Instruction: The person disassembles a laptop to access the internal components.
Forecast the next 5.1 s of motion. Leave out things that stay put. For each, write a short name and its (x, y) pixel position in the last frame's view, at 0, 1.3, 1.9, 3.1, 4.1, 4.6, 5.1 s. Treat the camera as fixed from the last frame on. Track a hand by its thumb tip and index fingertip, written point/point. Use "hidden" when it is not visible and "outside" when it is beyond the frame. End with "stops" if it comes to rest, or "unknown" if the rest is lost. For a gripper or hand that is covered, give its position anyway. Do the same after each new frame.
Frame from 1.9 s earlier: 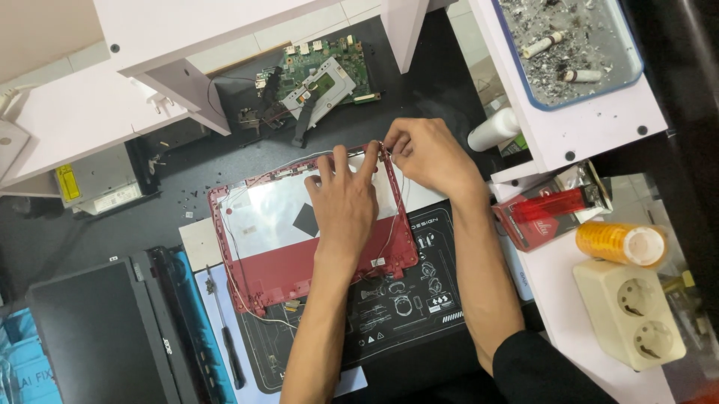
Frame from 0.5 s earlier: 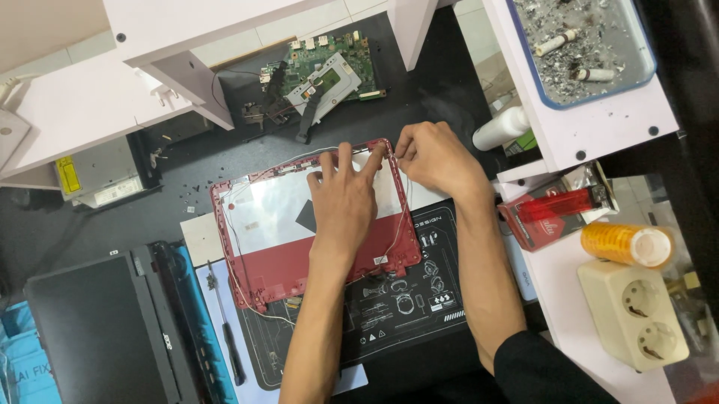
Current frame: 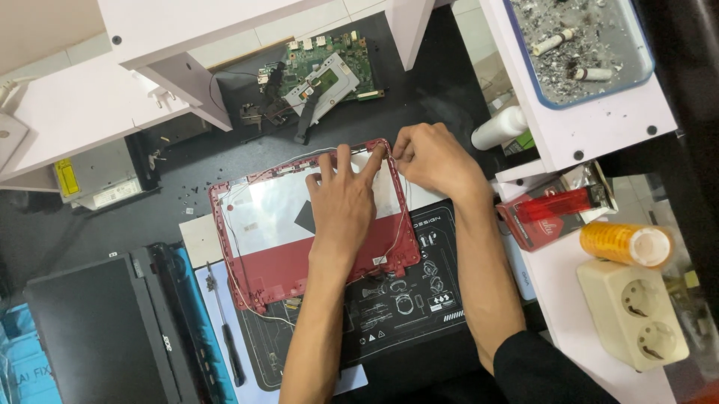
left hand: (361, 186)/(379, 145) (354, 190)/(382, 149) (356, 187)/(384, 150) (356, 188)/(387, 151) (355, 194)/(388, 159) stops

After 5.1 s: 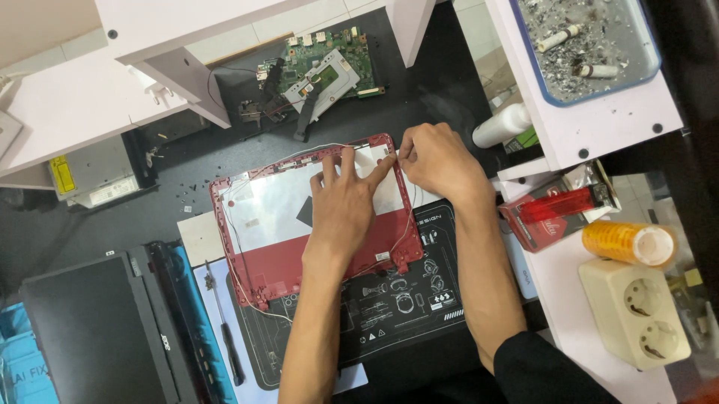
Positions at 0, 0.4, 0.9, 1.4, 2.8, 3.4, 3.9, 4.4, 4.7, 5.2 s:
thin gray antenna wire: (409, 224) (412, 224) (413, 224) (413, 226) (409, 228) (400, 219) (381, 223) (383, 230) (383, 233) (384, 237)
left hand: (359, 190)/(391, 154) (356, 196)/(387, 150) (356, 190)/(391, 153) (355, 190)/(390, 153) (407, 186)/(372, 165) (391, 190)/(378, 177) (376, 168)/(370, 170) (386, 164)/(382, 163) (385, 163)/(381, 158) (381, 170)/(384, 158)
right hand: (409, 161)/(406, 157) (410, 160)/(405, 153) (408, 165)/(407, 159) (405, 174)/(406, 164) (408, 159)/(398, 155) (394, 149)/(397, 143) stops

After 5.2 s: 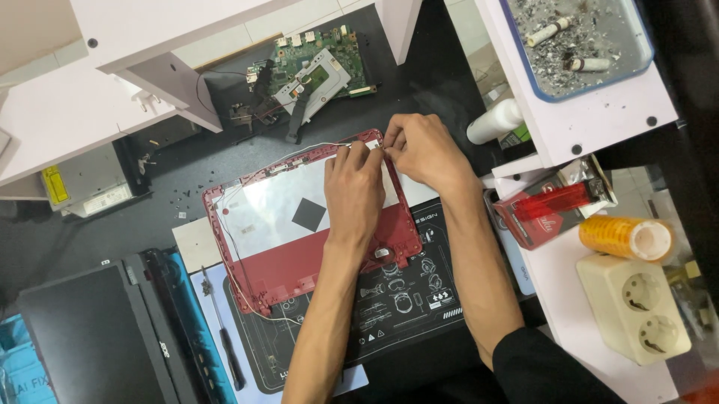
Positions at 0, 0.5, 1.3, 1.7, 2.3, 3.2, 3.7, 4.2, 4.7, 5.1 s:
left hand: (376, 170)/(379, 157) (371, 171)/(382, 159) (375, 172)/(381, 164) (378, 173)/(385, 167) (384, 175)/(388, 172) (389, 179)/(392, 175) (382, 196)/(394, 184) (378, 196)/(388, 186) (384, 198)/(395, 190) (385, 199)/(390, 191)
right hand: (391, 149)/(392, 142) (388, 149)/(391, 142) (389, 151)/(391, 145) (390, 150)/(391, 143) (389, 149)/(391, 144) (387, 150)/(394, 145) (391, 163)/(395, 147) (396, 168)/(395, 146) (404, 173)/(397, 145) (409, 173)/(398, 144)

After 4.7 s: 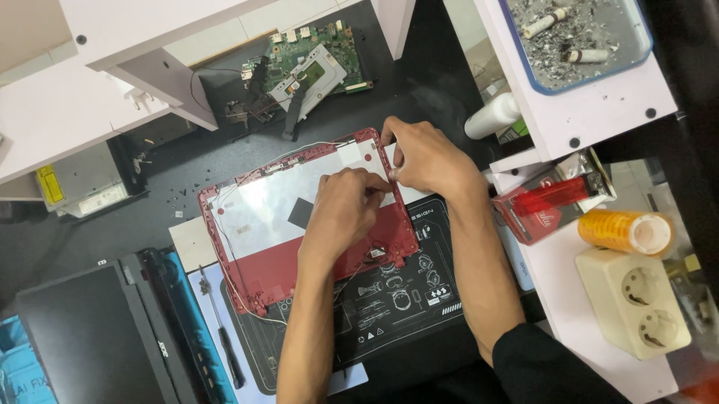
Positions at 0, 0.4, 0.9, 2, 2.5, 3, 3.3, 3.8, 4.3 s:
thin gray antenna wire: (371, 238) (373, 237) (381, 243) (385, 226) (391, 231) (397, 235) stops
left hand: (378, 197)/(389, 189) (379, 197)/(384, 190) (394, 200)/(401, 194) (385, 201)/(376, 193) (343, 201)/(335, 179) (340, 196)/(331, 179) (344, 194)/(333, 178) (340, 200)/(331, 172) (337, 199)/(332, 171)
right hand: (398, 172)/(390, 143) (402, 171)/(391, 142) (409, 170)/(390, 143) (393, 189)/(394, 164) (397, 182)/(387, 162) (394, 196)/(392, 171) (393, 180)/(386, 164) (382, 202)/(396, 194) (395, 198)/(403, 196)

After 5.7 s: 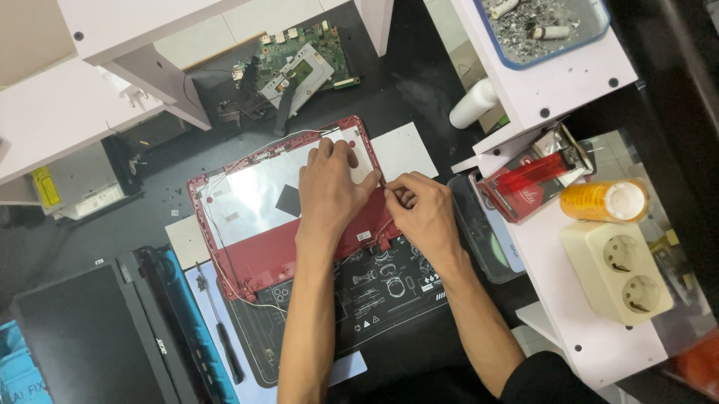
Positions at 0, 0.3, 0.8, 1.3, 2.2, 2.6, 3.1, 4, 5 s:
thin gray antenna wire: (389, 221) (388, 221) (392, 218) (393, 220) (395, 222) (398, 224) (401, 233) (400, 253) (404, 251)
left hand: (375, 177)/(351, 165) (378, 181)/(350, 165) (376, 184)/(351, 163) (380, 184)/(352, 163) (383, 196)/(353, 162) (386, 196)/(355, 162) (388, 202)/(356, 164) (389, 219)/(359, 161) (389, 222)/(361, 160)
right hand: (387, 191)/(389, 187) (387, 192)/(390, 189) (394, 189)/(396, 185) (393, 197)/(393, 191) (395, 206)/(397, 199) (400, 208)/(401, 202) (403, 229)/(401, 212) (405, 249)/(401, 228) (416, 243)/(409, 227)

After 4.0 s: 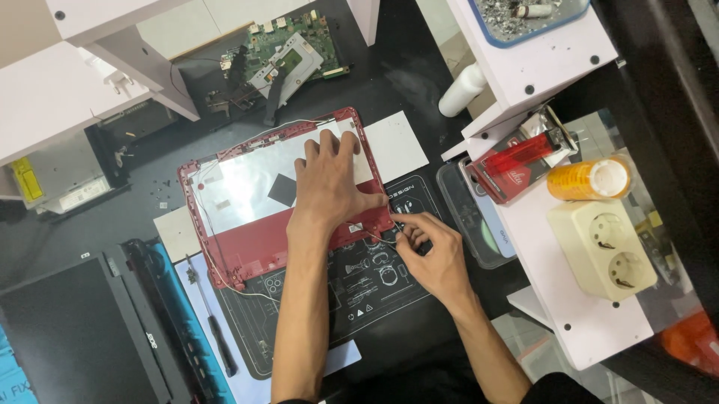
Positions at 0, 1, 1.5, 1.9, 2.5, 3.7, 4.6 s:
left hand: (383, 207)/(352, 149) (383, 210)/(354, 148) (383, 213)/(355, 147) (382, 213)/(355, 148) (383, 211)/(354, 146) (381, 210)/(356, 148) (338, 205)/(354, 181)
right hand: (400, 236)/(395, 215) (410, 230)/(403, 215) (405, 224)/(403, 213) (397, 217)/(402, 215) (396, 223)/(402, 221) (405, 239)/(393, 228) (400, 220)/(393, 214)

